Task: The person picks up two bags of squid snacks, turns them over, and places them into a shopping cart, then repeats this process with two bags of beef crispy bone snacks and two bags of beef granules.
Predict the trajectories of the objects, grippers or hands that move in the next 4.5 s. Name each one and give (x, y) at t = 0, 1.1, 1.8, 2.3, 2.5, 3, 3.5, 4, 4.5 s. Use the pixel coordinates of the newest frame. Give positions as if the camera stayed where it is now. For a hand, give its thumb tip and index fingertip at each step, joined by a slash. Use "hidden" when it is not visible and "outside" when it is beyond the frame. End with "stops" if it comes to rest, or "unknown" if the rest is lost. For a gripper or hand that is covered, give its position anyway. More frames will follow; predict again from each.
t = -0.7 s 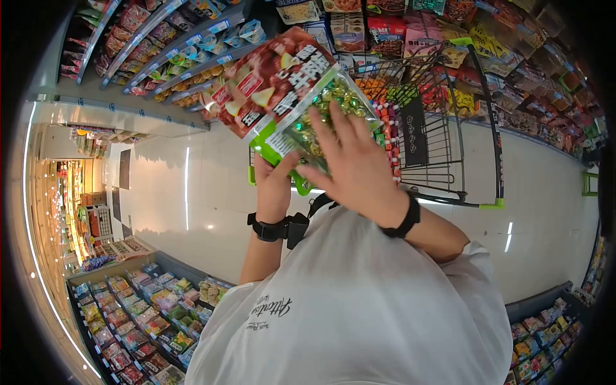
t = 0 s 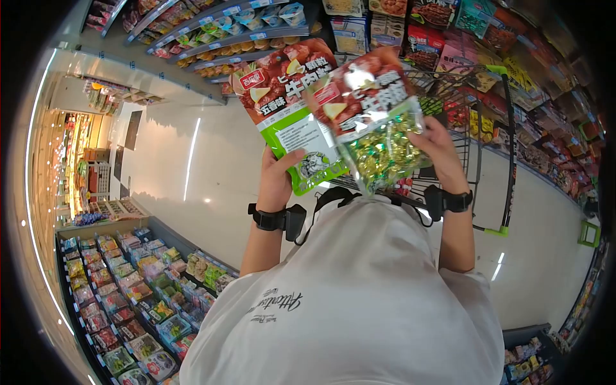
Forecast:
red beef granules bag with green label: (289, 114) (303, 95) hidden hidden hidden hidden hidden (344, 137) (344, 135)
red beef granules bag showing green-gold pieces: (371, 119) (340, 92) (322, 142) (326, 130) (339, 132) (350, 148) (343, 150) (346, 152) (346, 154)
left hand: (301, 153)/(295, 132) (338, 141)/(321, 117) (319, 178)/(305, 151) (294, 144)/(302, 114) (310, 136)/(323, 115) (332, 132)/(342, 123) (329, 144)/(317, 140) (322, 143)/(320, 142) (322, 154)/(322, 148)
right hand: (410, 136)/(409, 123) (364, 141)/(371, 137) (351, 151)/(339, 149) (375, 125)/(349, 120) (384, 136)/(361, 126) (377, 164)/(363, 161) (365, 162)/(361, 165) (373, 140)/(380, 135) (368, 138)/(372, 140)

